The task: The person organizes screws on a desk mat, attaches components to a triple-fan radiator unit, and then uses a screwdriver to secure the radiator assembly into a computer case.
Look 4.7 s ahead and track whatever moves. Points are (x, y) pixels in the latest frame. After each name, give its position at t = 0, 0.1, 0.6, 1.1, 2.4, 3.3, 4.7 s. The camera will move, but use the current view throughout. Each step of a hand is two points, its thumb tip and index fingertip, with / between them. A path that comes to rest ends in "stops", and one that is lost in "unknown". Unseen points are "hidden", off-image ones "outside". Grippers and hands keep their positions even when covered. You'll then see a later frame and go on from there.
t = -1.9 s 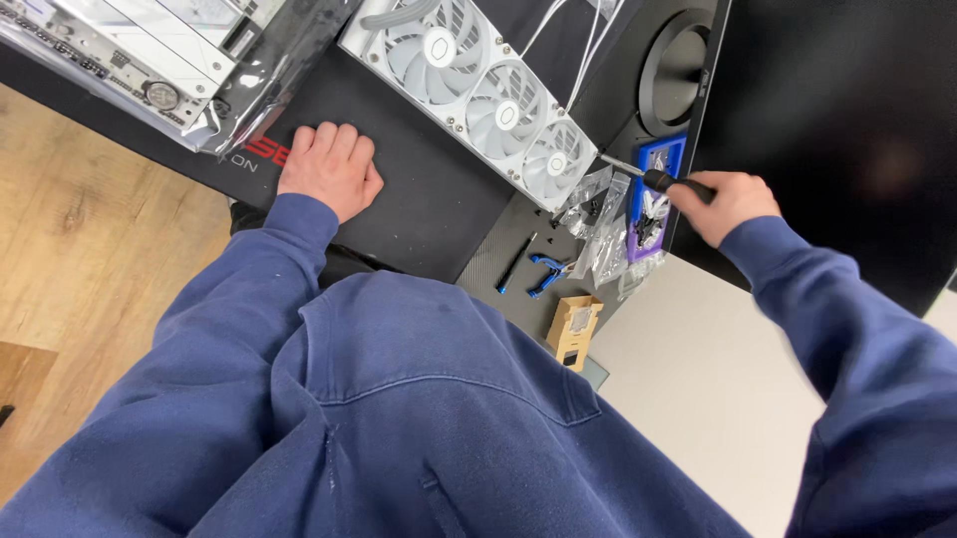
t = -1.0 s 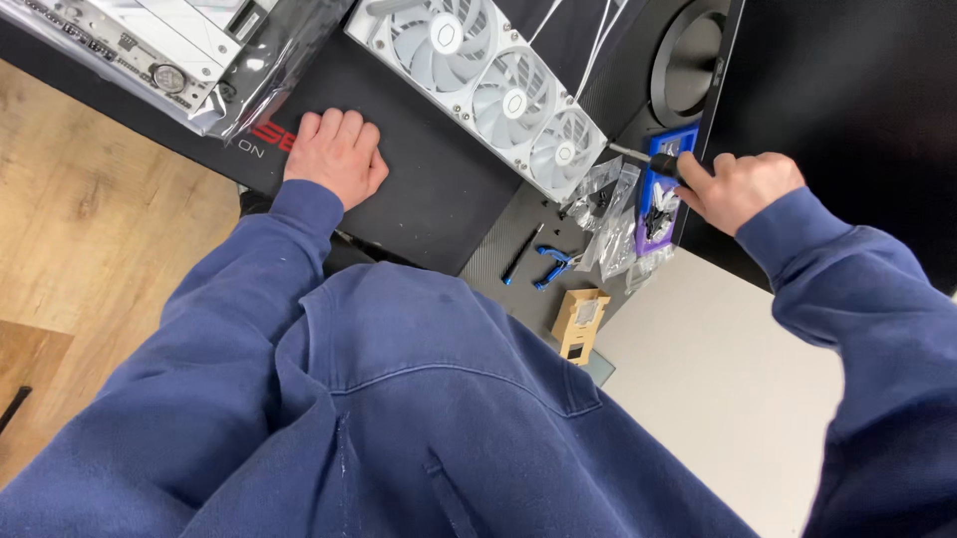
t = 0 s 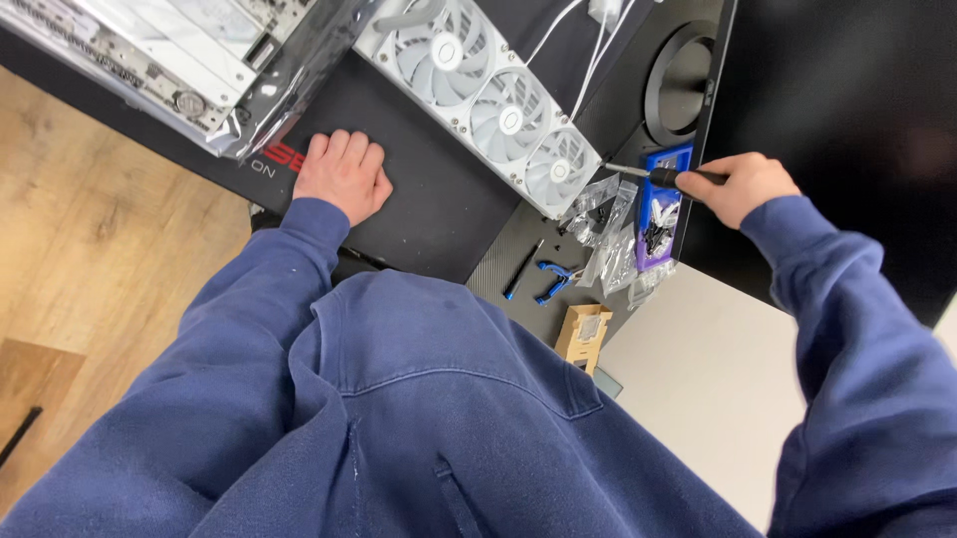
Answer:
black-handled screwdriver: (664, 176) (666, 189) (624, 246) stops
right hand: (676, 178)/(696, 177) (672, 200)/(693, 189) (643, 271)/(648, 246) (640, 271)/(646, 247) (631, 271)/(638, 248) (634, 264)/(641, 242) (641, 240)/(646, 264)

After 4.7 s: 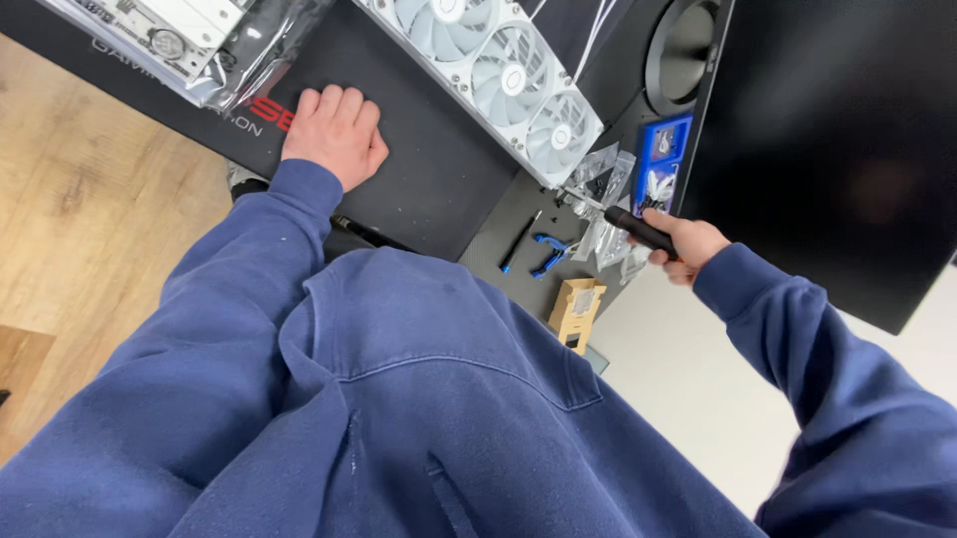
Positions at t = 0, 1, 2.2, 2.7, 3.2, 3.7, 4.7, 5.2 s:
black-handled screwdriver: (619, 218) (618, 217) (617, 214) (616, 217) (617, 219) (626, 209) (644, 122) (640, 122)
right hand: (644, 212)/(647, 237) (630, 224)/(646, 232) (625, 226)/(646, 216) (637, 218)/(632, 240) (637, 213)/(643, 235) (637, 216)/(653, 216) (654, 136)/(672, 121) (651, 139)/(668, 125)

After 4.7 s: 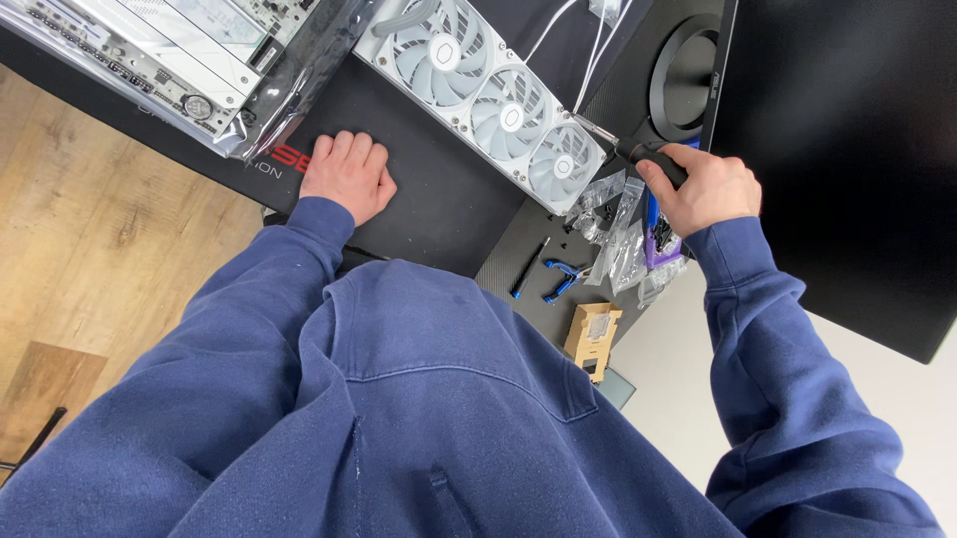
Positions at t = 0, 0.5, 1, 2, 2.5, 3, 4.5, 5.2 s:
black-handled screwdriver: (634, 151) (631, 151) (627, 131) (632, 130) (633, 130) (636, 133) (633, 135) (630, 126)
right hand: (644, 164)/(663, 150) (642, 167)/(660, 152) (637, 142)/(674, 149) (646, 144)/(673, 131) (647, 136)/(668, 127) (650, 135)/(679, 129) (648, 151)/(675, 149) (639, 131)/(671, 131)

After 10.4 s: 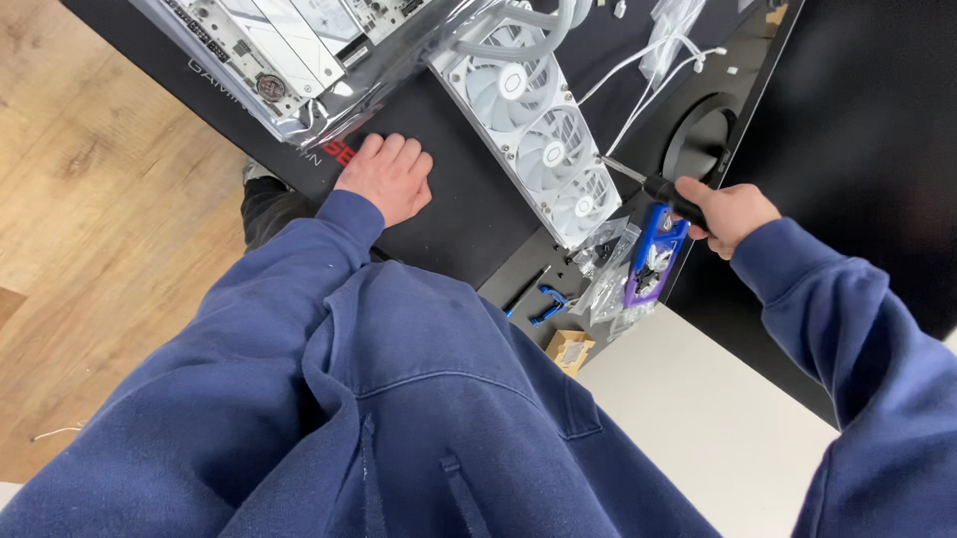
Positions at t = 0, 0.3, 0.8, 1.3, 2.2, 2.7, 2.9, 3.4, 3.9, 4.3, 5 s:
right hand: (675, 183)/(696, 213) (683, 189)/(690, 216) (677, 201)/(706, 199) (672, 202)/(691, 225) (663, 206)/(693, 216) (668, 185)/(705, 210) (676, 179)/(684, 205) (677, 183)/(682, 214) (664, 187)/(710, 191) (685, 169)/(694, 216) (680, 183)/(675, 226)

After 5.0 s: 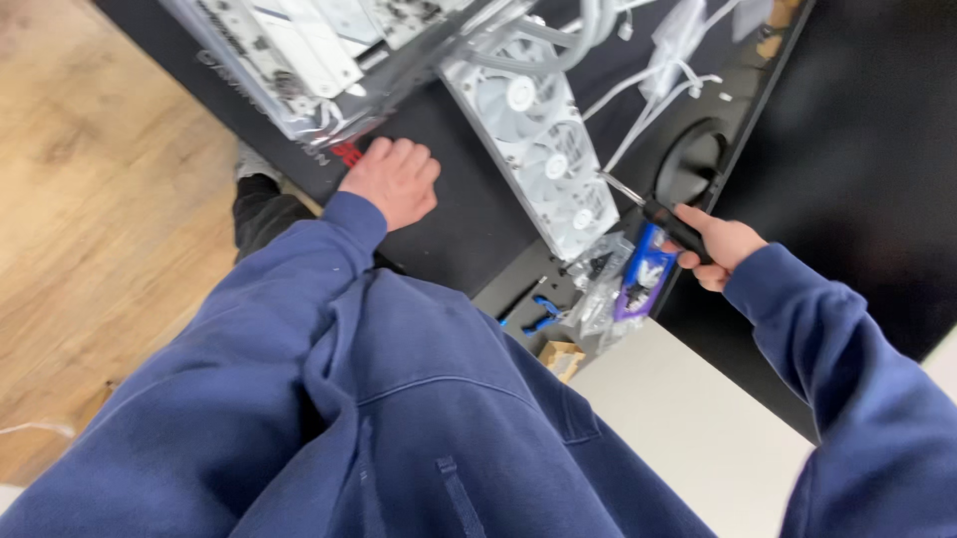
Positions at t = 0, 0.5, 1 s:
black-handled screwdriver: (656, 212) (655, 186) (657, 195)
right hand: (675, 195)/(669, 237) (653, 202)/(696, 189) (679, 180)/(673, 228)

